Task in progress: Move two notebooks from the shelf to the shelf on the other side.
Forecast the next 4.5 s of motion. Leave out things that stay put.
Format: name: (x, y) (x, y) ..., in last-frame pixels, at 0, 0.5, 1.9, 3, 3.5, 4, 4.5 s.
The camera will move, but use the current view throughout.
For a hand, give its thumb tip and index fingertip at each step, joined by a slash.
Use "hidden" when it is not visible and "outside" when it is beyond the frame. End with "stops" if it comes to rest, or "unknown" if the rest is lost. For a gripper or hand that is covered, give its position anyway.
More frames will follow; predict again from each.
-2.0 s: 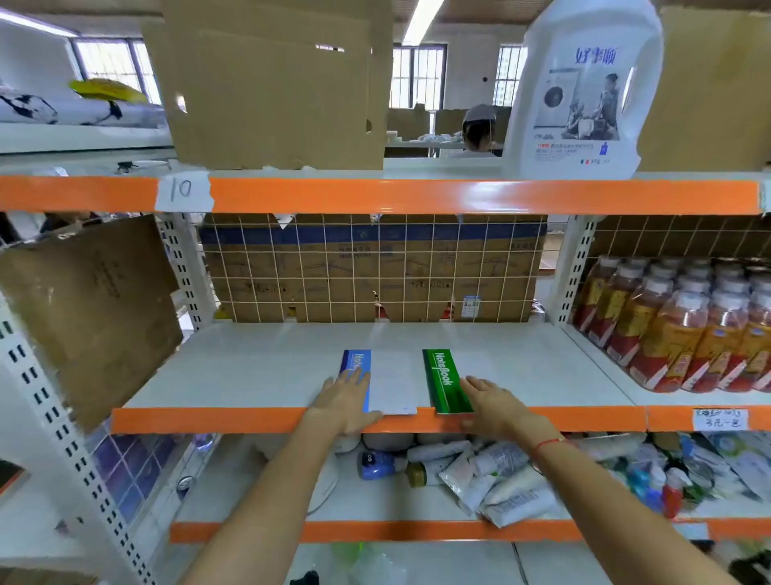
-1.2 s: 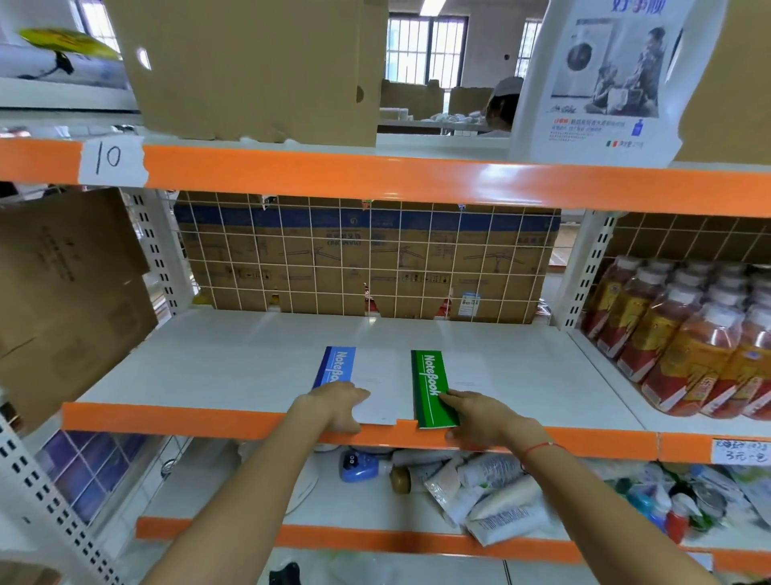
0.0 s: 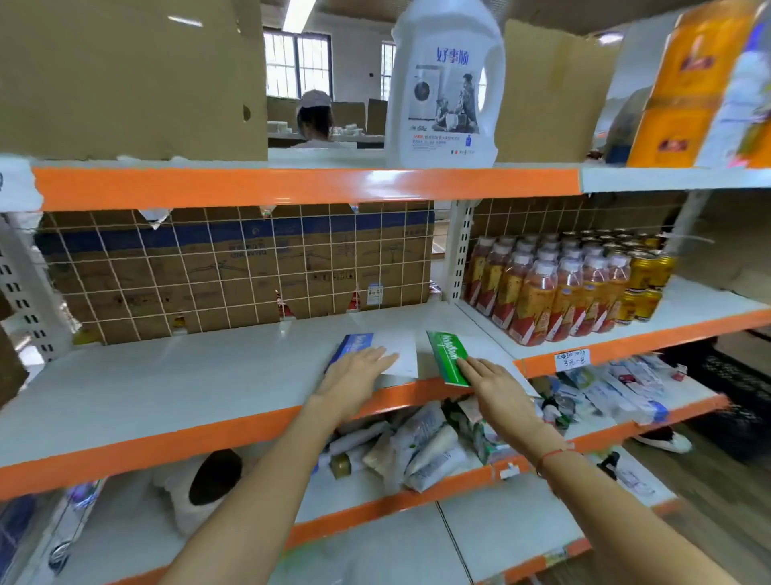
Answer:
white notebook with blue stripe: (376, 356) (537, 396) hidden hidden hidden hidden hidden
white notebook with green stripe: (476, 361) (679, 449) hidden hidden hidden hidden hidden
left hand: (364, 370)/(398, 343) (518, 410)/(565, 389) unknown
right hand: (503, 423)/(468, 374) (709, 530)/(665, 457) unknown

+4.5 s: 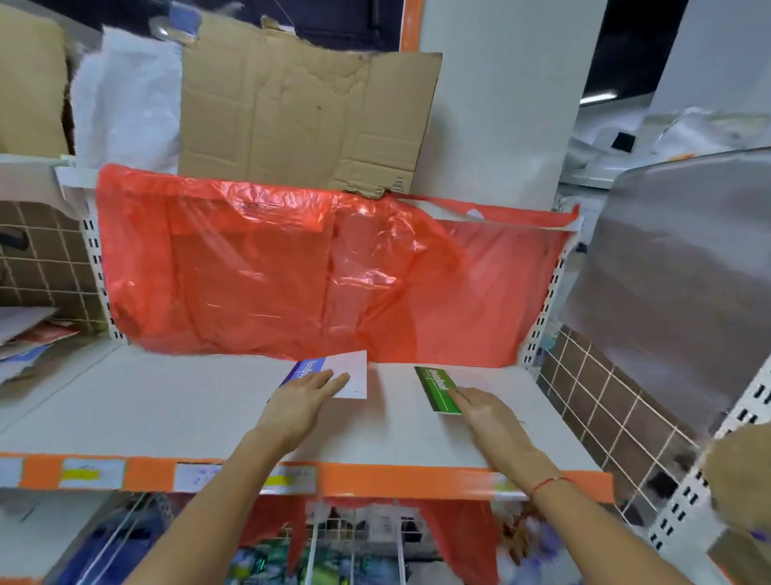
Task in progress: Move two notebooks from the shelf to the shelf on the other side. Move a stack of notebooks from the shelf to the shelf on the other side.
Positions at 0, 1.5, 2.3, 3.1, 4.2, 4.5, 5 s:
white notebook with blue stripe: (328, 375) (457, 392) (462, 410) (464, 409) (390, 399) stops
white notebook with green stripe: (460, 391) (467, 434) hidden hidden hidden hidden hidden
left hand: (299, 415)/(337, 397) (436, 417)/(463, 397) (437, 444)/(427, 421) (430, 440)/(422, 431) outside outside outside
right hand: (498, 453)/(461, 407) (518, 423)/(510, 407) (495, 455)/(489, 413) (500, 446)/(494, 426) (117, 415)/(125, 369) outside outside

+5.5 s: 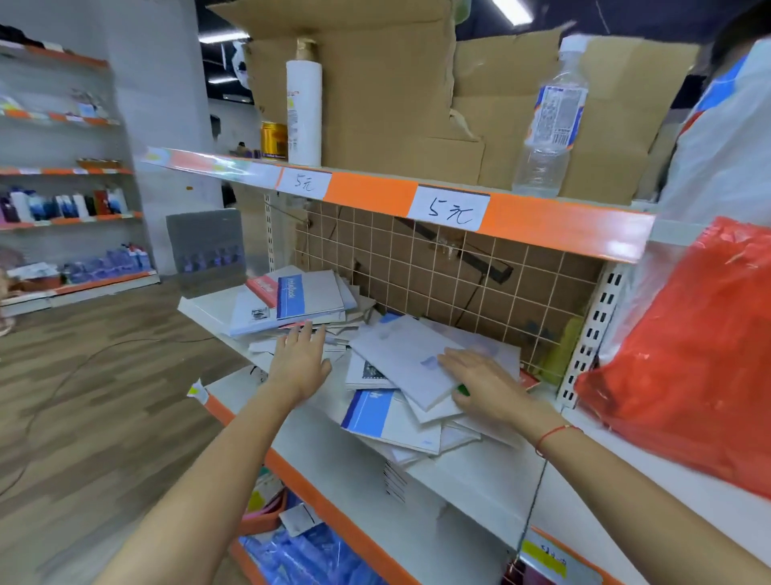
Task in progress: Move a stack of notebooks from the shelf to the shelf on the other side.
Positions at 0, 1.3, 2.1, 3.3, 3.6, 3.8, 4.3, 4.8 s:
white notebook with blue stripe: (310, 293) (305, 299) (336, 283) (554, 355) (556, 360) (560, 369) (615, 405) outside
lavender One Day notebook: (411, 357) (417, 348) (476, 303) outside outside outside outside outside
left hand: (329, 353)/(321, 319) (300, 328)/(310, 305) (315, 306)/(341, 280) (537, 412)/(562, 368) (531, 418)/(557, 377) (528, 419)/(560, 384) (603, 446)/(627, 415) outside
right hand: (454, 385)/(435, 348) (410, 383)/(418, 366) (509, 304)/(521, 295) outside outside outside outside outside

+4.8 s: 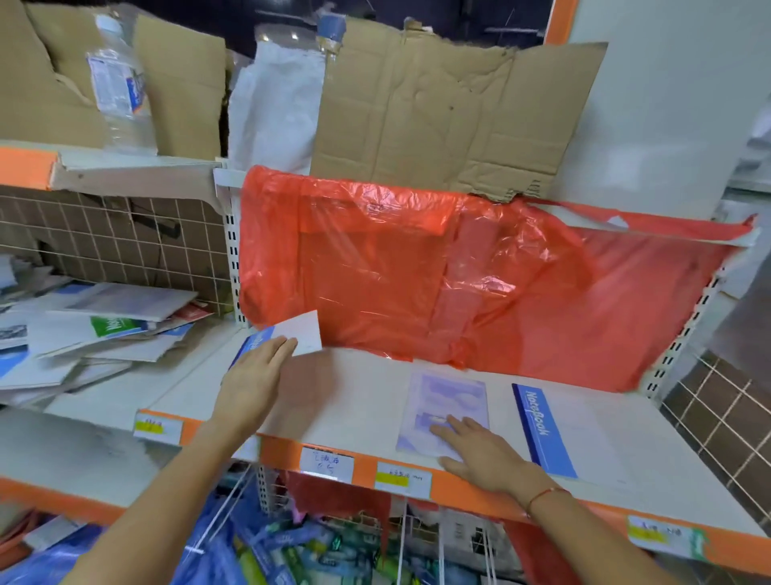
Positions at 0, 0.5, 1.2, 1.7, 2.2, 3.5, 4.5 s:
white notebook with blue stripe: (279, 339) (319, 337) (361, 343) (584, 396) (598, 435) (608, 440) (611, 439)
left hand: (256, 390)/(285, 351) (289, 385)/(319, 345) (325, 386)/(360, 349) (536, 424)/(564, 410) (575, 467)/(573, 450) (568, 469)/(554, 442) (572, 469)/(552, 445)
right hand: (441, 458)/(431, 420) (443, 451)/(434, 415) (480, 432)/(477, 393) (662, 460)/(653, 440) (670, 467)/(655, 448) (643, 476)/(635, 461) (647, 477)/(637, 462)

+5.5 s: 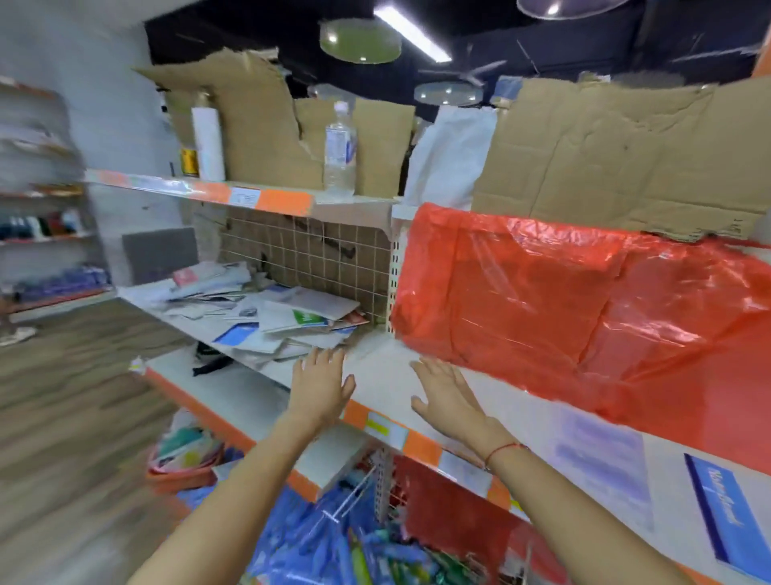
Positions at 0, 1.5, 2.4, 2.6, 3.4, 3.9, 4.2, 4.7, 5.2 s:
white notebook with red stripe: (199, 274) (199, 274) (192, 276) (193, 279) (203, 276) (211, 282) (204, 279) (300, 278) (430, 348)
purple sunset cover notebook: (318, 303) (318, 303) (301, 300) (301, 299) (305, 291) (311, 298) (308, 294) (379, 327) (568, 460)
left hand: (349, 379)/(336, 368) (186, 280)/(183, 270) (211, 283)/(210, 275) (207, 283)/(205, 272) (195, 291)/(210, 272) (200, 300)/(216, 280) (193, 288)/(206, 281) (271, 288)/(285, 277) (399, 350)/(422, 345)
right hand: (411, 391)/(412, 353) (266, 289)/(290, 292) (263, 306)/(285, 293) (271, 298)/(281, 290) (284, 298)/(285, 278) (289, 310)/(290, 291) (288, 306)/(289, 289) (339, 339)/(360, 332) (533, 530)/(530, 452)

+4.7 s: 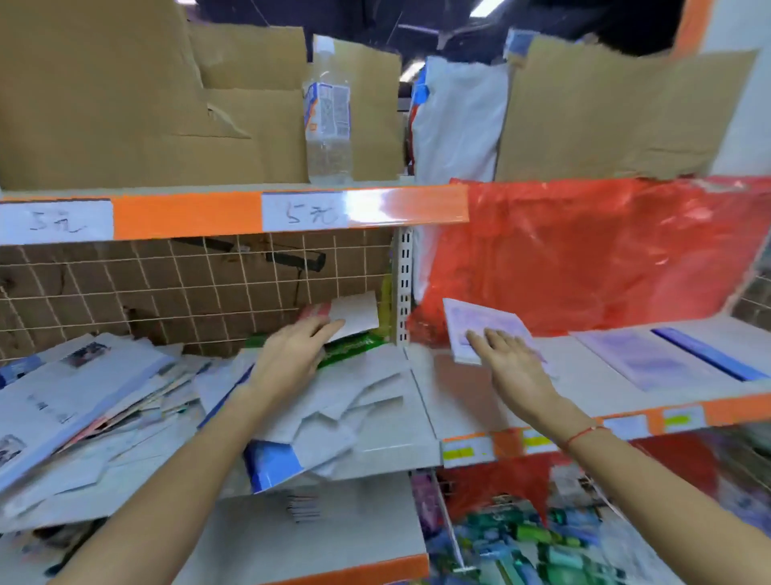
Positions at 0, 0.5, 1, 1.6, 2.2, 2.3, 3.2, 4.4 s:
white notebook with red stripe: (341, 316) (587, 329) (594, 311) (618, 324) (627, 326) (629, 326) (631, 326) (761, 336)
purple sunset cover notebook: (492, 334) (709, 368) (677, 353) (657, 356) (651, 356) (651, 357) (652, 358) (667, 355)
left hand: (317, 348)/(339, 322) (548, 347)/(569, 332) (551, 334)/(582, 310) (581, 357)/(613, 327) (596, 351)/(610, 332) (598, 353)/(613, 331) (598, 354)/(618, 332) (740, 366)/(744, 350)
right hand: (507, 367)/(483, 350) (767, 431)/(709, 376) (707, 396)/(669, 363) (679, 390)/(646, 361) (675, 387)/(643, 363) (675, 388)/(642, 363) (674, 387)/(643, 364) outside/(751, 331)

